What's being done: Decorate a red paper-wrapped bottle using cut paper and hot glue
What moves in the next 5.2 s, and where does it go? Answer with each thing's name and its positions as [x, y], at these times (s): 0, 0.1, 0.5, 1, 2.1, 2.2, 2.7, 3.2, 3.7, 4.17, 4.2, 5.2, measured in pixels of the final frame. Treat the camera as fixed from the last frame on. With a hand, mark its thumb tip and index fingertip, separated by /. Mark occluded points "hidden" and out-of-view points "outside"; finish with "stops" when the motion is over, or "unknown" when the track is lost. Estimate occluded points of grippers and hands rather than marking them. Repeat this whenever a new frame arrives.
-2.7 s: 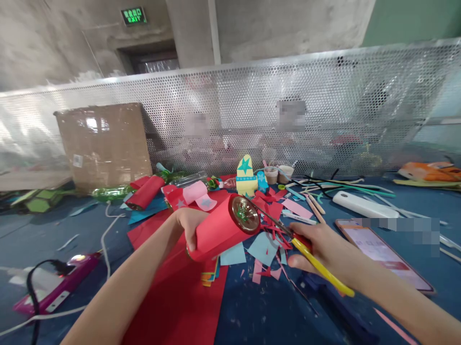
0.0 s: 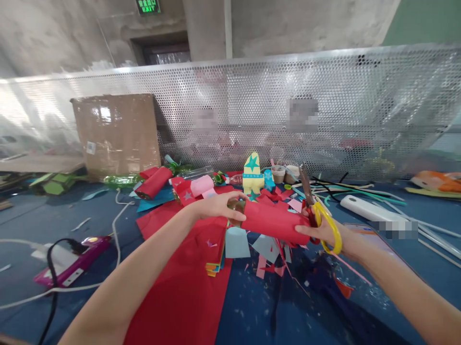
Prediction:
red paper-wrapped green bottle: [272, 219] [273, 219] [276, 206] [265, 225] [266, 223] [266, 220] [263, 219] [256, 217] [254, 217] [257, 222] stops
scissors with red and yellow handles: hidden hidden [317, 208] [310, 218] [306, 220] [304, 220] [303, 219] [304, 204] [289, 211] stops
left hand: [246, 219]/[251, 203] [246, 212]/[250, 200] [256, 198]/[255, 183] [269, 206]/[262, 199] [284, 233]/[274, 203] [284, 237]/[274, 200] [278, 236]/[270, 201] [263, 207]/[261, 203] [260, 203]/[257, 202] [266, 209]/[262, 203] [266, 210]/[262, 203] [267, 212]/[253, 200]

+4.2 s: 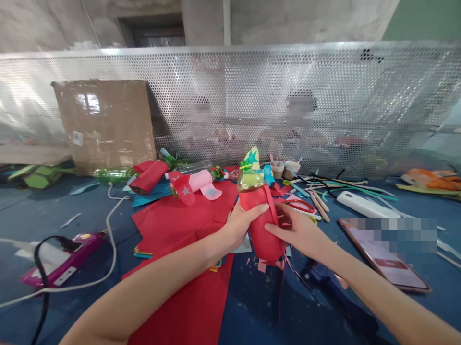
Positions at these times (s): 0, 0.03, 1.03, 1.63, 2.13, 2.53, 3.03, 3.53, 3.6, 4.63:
red paper-wrapped green bottle: [260, 217] [260, 217] [263, 214] [273, 224] [269, 219] [273, 210] [271, 211] [266, 210] stops
left hand: [269, 204]/[264, 198] [270, 205]/[264, 198] [271, 207]/[256, 195] [282, 221]/[278, 208] [273, 211]/[270, 194] [289, 232]/[271, 190] [284, 229]/[278, 200] [277, 210]/[268, 191] [275, 207]/[268, 190] [252, 182]/[253, 184]
right hand: [264, 225]/[263, 209] [265, 226]/[263, 209] [282, 221]/[279, 224] [282, 215]/[272, 200] [278, 224]/[274, 192] [270, 239]/[272, 194] [271, 233]/[271, 198] [273, 229]/[278, 192] [273, 229]/[278, 193] [275, 233]/[275, 193]

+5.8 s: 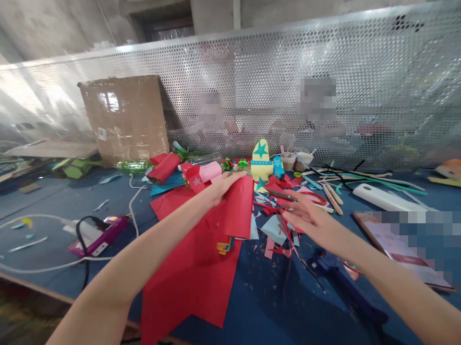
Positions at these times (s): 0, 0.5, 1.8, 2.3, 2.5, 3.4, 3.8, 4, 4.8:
red paper-wrapped green bottle: [237, 203] [222, 205] stops
light blue paper cutout: [253, 228] [253, 228] hidden [265, 211] [264, 211] [267, 221] stops
left hand: [249, 171]/[248, 178] [245, 186]/[233, 183] [261, 215]/[272, 211] [260, 210]/[263, 206] [260, 209]/[259, 207] [270, 215]/[261, 218] stops
right hand: [282, 214]/[282, 193] [303, 205]/[301, 208] [282, 203]/[293, 211] [291, 187]/[288, 189] [290, 202]/[287, 199] [280, 215]/[279, 210] [278, 212]/[279, 212] [279, 214]/[279, 214] [278, 216]/[273, 216]

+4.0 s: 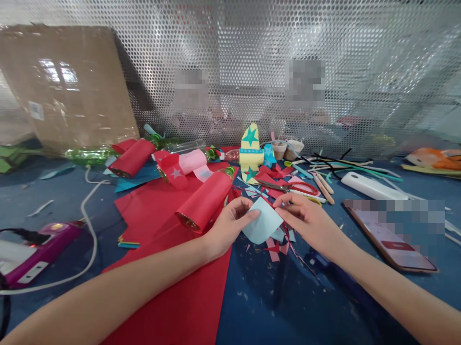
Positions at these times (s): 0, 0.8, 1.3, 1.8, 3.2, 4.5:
dark blue hot glue gun: [332, 270] [332, 270] [332, 270] [332, 270] [342, 257] [323, 222]
light blue paper cutout: [263, 221] [265, 222] [264, 221] [263, 217] [264, 244] [259, 246]
thin red paper strip: [268, 202] [269, 205] [269, 205] [267, 200] [282, 227] [273, 211]
left hand: [263, 211]/[253, 213] [265, 211]/[254, 214] [265, 210]/[262, 205] [263, 201]/[262, 203] [276, 217]/[273, 219] [265, 220]/[265, 215]
right hand: [276, 210]/[275, 210] [275, 213]/[269, 213] [275, 215]/[272, 212] [277, 215]/[274, 210] [348, 264]/[343, 256] [295, 230]/[291, 229]

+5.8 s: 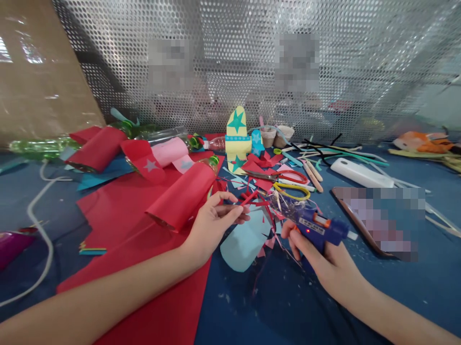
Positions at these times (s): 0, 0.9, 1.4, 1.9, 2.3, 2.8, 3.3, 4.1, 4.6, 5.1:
dark blue hot glue gun: [318, 231] [308, 237] [309, 240] [313, 237] [307, 238] [307, 238] [313, 236] [307, 238] [305, 242] [304, 245]
left hand: [247, 206]/[237, 205] [246, 209]/[241, 208] [246, 210]/[241, 209] [246, 210]/[241, 209] [247, 210]/[241, 209] [247, 210]/[242, 209] [248, 209]/[242, 209] [249, 211]/[243, 210] [252, 215]/[244, 209] [251, 218]/[246, 209]
right hand: [290, 227]/[284, 231] [285, 241]/[276, 230] [285, 245]/[277, 235] [286, 239]/[285, 233] [283, 244]/[276, 235] [285, 243]/[277, 236] [290, 240]/[283, 232] [284, 242]/[275, 233] [281, 247]/[272, 232] [281, 252]/[274, 235]

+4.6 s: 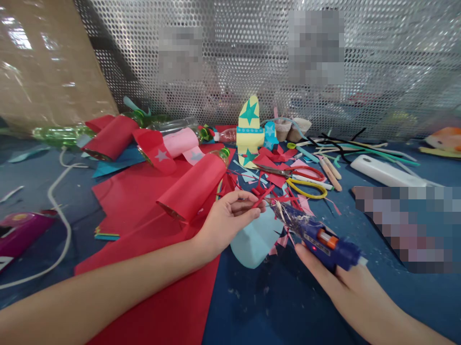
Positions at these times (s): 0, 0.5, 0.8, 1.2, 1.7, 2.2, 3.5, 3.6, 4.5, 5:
dark blue hot glue gun: [324, 242] [322, 246] [321, 247] [319, 248] [318, 247] [318, 249] [345, 236] [349, 231] [334, 222] [334, 222]
light blue paper cutout: [254, 241] [254, 241] [254, 241] [254, 241] [254, 241] [254, 241] [254, 241] [254, 241] [254, 241] [264, 242]
left hand: [265, 211]/[256, 203] [263, 213]/[258, 204] [263, 213]/[258, 204] [261, 213]/[258, 203] [259, 211]/[259, 202] [258, 213]/[260, 203] [255, 204]/[255, 198] stops
right hand: [296, 246]/[285, 229] [296, 252]/[287, 232] [295, 257]/[291, 235] [294, 255]/[290, 239] [294, 255]/[290, 239] [295, 258]/[289, 239] [323, 246]/[317, 232] [333, 247]/[336, 233] [271, 241]/[283, 241] [279, 227]/[283, 231]

